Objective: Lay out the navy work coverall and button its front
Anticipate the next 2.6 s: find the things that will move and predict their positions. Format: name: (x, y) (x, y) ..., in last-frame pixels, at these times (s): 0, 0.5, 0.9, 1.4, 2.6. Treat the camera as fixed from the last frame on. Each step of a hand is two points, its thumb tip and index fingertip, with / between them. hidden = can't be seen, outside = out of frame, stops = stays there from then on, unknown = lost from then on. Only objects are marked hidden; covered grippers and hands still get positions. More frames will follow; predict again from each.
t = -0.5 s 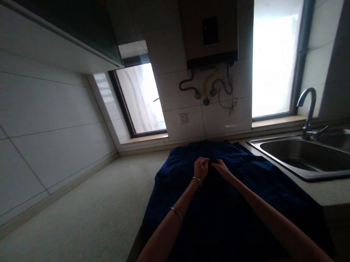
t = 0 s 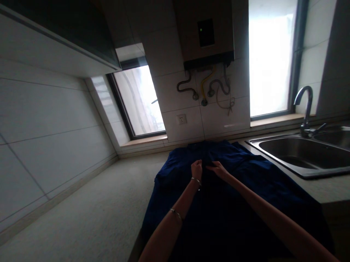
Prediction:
left hand: (202, 160)/(203, 165) (206, 158)/(206, 161) (165, 149)/(165, 150) (137, 159)/(134, 163) (214, 166)/(214, 159)

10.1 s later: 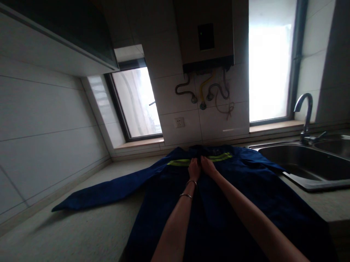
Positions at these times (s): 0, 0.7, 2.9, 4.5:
left hand: (198, 162)/(199, 162) (197, 163)/(199, 162) (192, 161)/(193, 160) (215, 167)/(217, 170)
right hand: (203, 161)/(202, 161) (203, 164)/(201, 165) (221, 167)/(221, 165) (214, 162)/(212, 163)

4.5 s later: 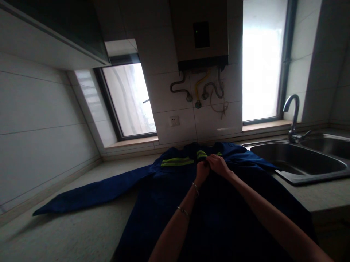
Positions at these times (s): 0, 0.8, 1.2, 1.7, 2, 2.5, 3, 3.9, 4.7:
navy work coverall with yellow stripes: (206, 199) (205, 201) (207, 206) (207, 207) (205, 204) (206, 207) (208, 209) (208, 217) (210, 223)
left hand: (209, 164)/(211, 167) (200, 158)/(199, 157) (193, 171)/(192, 165) (191, 169)/(191, 163) (190, 166)/(191, 162) (189, 192)/(194, 193) outside (217, 231)/(219, 231) (202, 210)/(194, 205)
right hand: (208, 159)/(206, 161) (211, 157)/(208, 155) (199, 177)/(195, 173) (194, 191)/(192, 178) (192, 185)/(191, 174) (194, 183)/(191, 174) (194, 183)/(191, 174) (225, 234)/(234, 244) outside

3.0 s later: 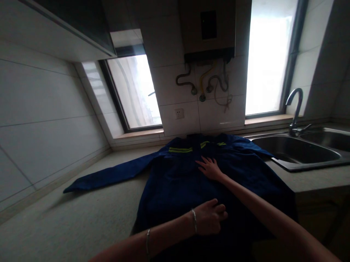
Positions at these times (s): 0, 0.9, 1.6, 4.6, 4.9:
navy work coverall with yellow stripes: (212, 188) (214, 190) (215, 195) (207, 183) (208, 184)
left hand: (220, 228)/(215, 228) (221, 200)/(222, 201) (208, 186)/(201, 183) (226, 228)/(233, 232) (195, 162)/(198, 160)
right hand: (199, 168)/(196, 161) (228, 199)/(235, 207) (259, 258)/(252, 247) (201, 148)/(198, 148) (199, 149)/(197, 147)

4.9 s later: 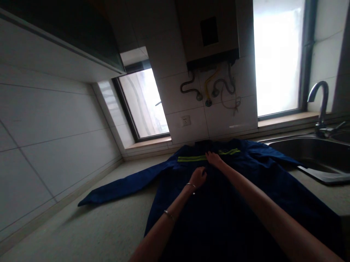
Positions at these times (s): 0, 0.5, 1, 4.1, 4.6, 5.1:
right hand: (209, 157)/(207, 155) (209, 153)/(208, 153) (208, 154)/(209, 152) (207, 164)/(205, 164) (209, 170)/(207, 171) (223, 202)/(220, 203)

